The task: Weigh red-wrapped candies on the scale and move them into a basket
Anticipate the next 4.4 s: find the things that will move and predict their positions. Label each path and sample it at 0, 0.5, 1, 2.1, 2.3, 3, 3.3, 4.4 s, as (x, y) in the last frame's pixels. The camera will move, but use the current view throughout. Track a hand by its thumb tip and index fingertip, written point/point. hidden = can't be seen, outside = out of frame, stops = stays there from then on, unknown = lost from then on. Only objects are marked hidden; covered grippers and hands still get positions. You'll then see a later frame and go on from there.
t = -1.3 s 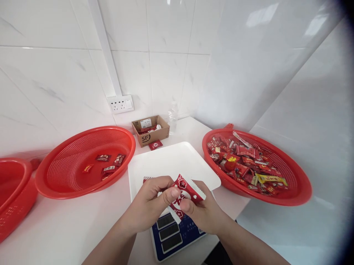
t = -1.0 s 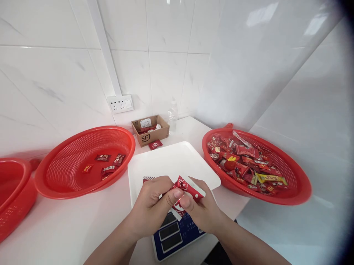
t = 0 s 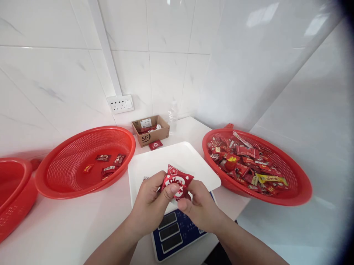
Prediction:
red and white square candy packet: (176, 185) (178, 188) (177, 191) (182, 196) (182, 196) (176, 190) (174, 192) (180, 191)
left hand: (178, 183)/(174, 196) (177, 182)/(177, 193) (179, 185)/(180, 198) (181, 190)/(177, 202) (183, 192)/(179, 203) (180, 186)/(180, 195) (181, 186)/(177, 199) (187, 198)/(186, 205)
right hand: (182, 200)/(170, 195) (168, 195)/(174, 205) (166, 205)/(163, 198) (177, 185)/(184, 201) (177, 186)/(185, 202) (171, 199)/(171, 205) (174, 206)/(167, 201) (188, 191)/(176, 199)

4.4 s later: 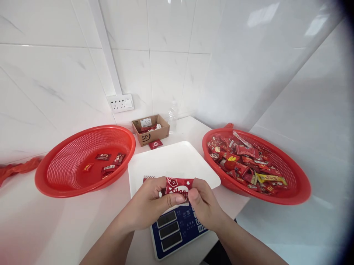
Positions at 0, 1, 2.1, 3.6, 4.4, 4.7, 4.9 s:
red and white square candy packet: (180, 190) (177, 187) (171, 190) (177, 185) (180, 186) (180, 188) (176, 188)
left hand: (186, 196)/(185, 204) (186, 192)/(183, 203) (175, 178)/(171, 195) (175, 181)/(180, 187) (179, 182)/(180, 194) (180, 187)/(176, 194) (176, 183)/(173, 192)
right hand: (187, 190)/(175, 198) (184, 192)/(181, 195) (171, 203)/(169, 201) (185, 179)/(182, 190) (180, 186)/(170, 185) (175, 192)/(176, 199) (174, 198)/(177, 198)

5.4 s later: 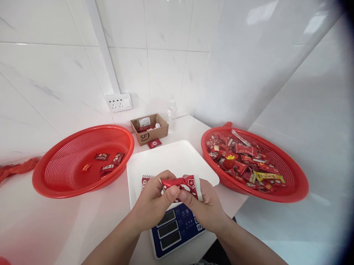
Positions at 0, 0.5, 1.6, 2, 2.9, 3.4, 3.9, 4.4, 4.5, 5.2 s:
red and white square candy packet: (181, 187) (177, 184) (186, 189) (182, 190) (174, 178) (177, 172) (173, 179) stops
left hand: (178, 183)/(176, 194) (176, 181)/(173, 186) (175, 179)/(174, 194) (182, 190)/(179, 199) (177, 180)/(182, 182) (157, 166)/(159, 159) (156, 186)/(156, 172) (151, 186)/(154, 170) (154, 182)/(154, 167) (178, 182)/(169, 165)
right hand: (175, 190)/(172, 195) (181, 190)/(173, 188) (173, 191)/(168, 193) (179, 189)/(171, 200) (177, 184)/(168, 187) (182, 171)/(180, 182) (246, 176)/(237, 173) (237, 183)/(231, 175) (239, 186)/(232, 178) (250, 194)/(238, 181)

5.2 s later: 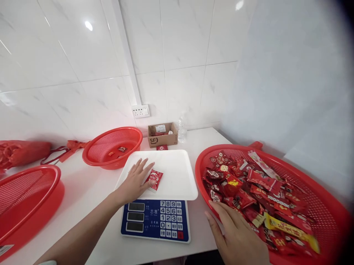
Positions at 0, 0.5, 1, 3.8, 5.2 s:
left hand: (154, 180)/(154, 165) (157, 183)/(160, 169) (152, 203)/(157, 184) (178, 144)/(184, 137) (131, 152)/(134, 142)
right hand: (209, 217)/(211, 203) (211, 213)/(208, 202) (208, 210)/(209, 193) (149, 131)/(151, 126) (201, 184)/(199, 180)

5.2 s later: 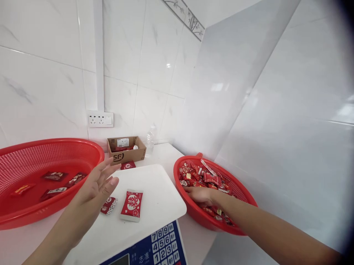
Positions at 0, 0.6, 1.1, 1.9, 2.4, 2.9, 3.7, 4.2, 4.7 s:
shiny red snack packet with cookie picture: hidden hidden hidden (190, 181) (129, 189) (120, 179) (142, 183) (135, 188) (134, 185)
dark red candy packet with white round label: hidden hidden hidden (192, 186) (140, 203) (157, 180) (159, 186) (152, 177) (154, 181)
left hand: (115, 174)/(112, 158) (113, 182)/(111, 165) (115, 186)/(114, 168) (118, 193)/(119, 172) (126, 197)/(136, 181) (112, 172)/(124, 172) (135, 184)/(134, 188) (123, 180)/(130, 180) (128, 189)/(128, 181)
right hand: (182, 197)/(178, 194) (187, 196)/(185, 193) (188, 201)/(184, 195) (185, 181)/(184, 175) (128, 199)/(127, 177) (151, 174)/(143, 168) (137, 187)/(139, 194) (136, 191)/(127, 183) (141, 186)/(136, 194)

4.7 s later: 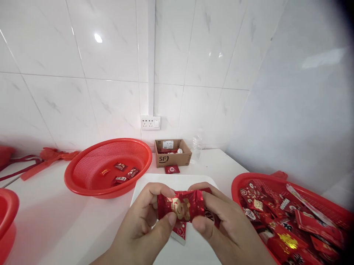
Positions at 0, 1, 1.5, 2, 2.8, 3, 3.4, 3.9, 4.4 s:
shiny red snack packet with cookie picture: (181, 206) (179, 212) (178, 215) (183, 218) (182, 220) (181, 220) (181, 219) (179, 215) (173, 203)
dark red candy packet with white round label: (210, 211) (216, 216) (220, 221) (222, 223) (218, 230) (220, 231) (218, 230) (219, 227) (214, 221)
left hand: (174, 210)/(173, 198) (182, 217)/(183, 210) (181, 218)/(184, 215) (174, 216)/(178, 217) (183, 223)/(186, 226) (184, 226)/(186, 224) (180, 219)/(186, 224) (176, 213)/(178, 212) (174, 206)/(179, 201)
right hand: (191, 216)/(183, 217) (189, 214)/(184, 211) (193, 220)/(186, 217) (195, 221)/(188, 221) (189, 222)/(187, 229) (190, 220)/(187, 229) (189, 221)/(186, 225) (194, 216)/(192, 224) (191, 210)/(189, 219)

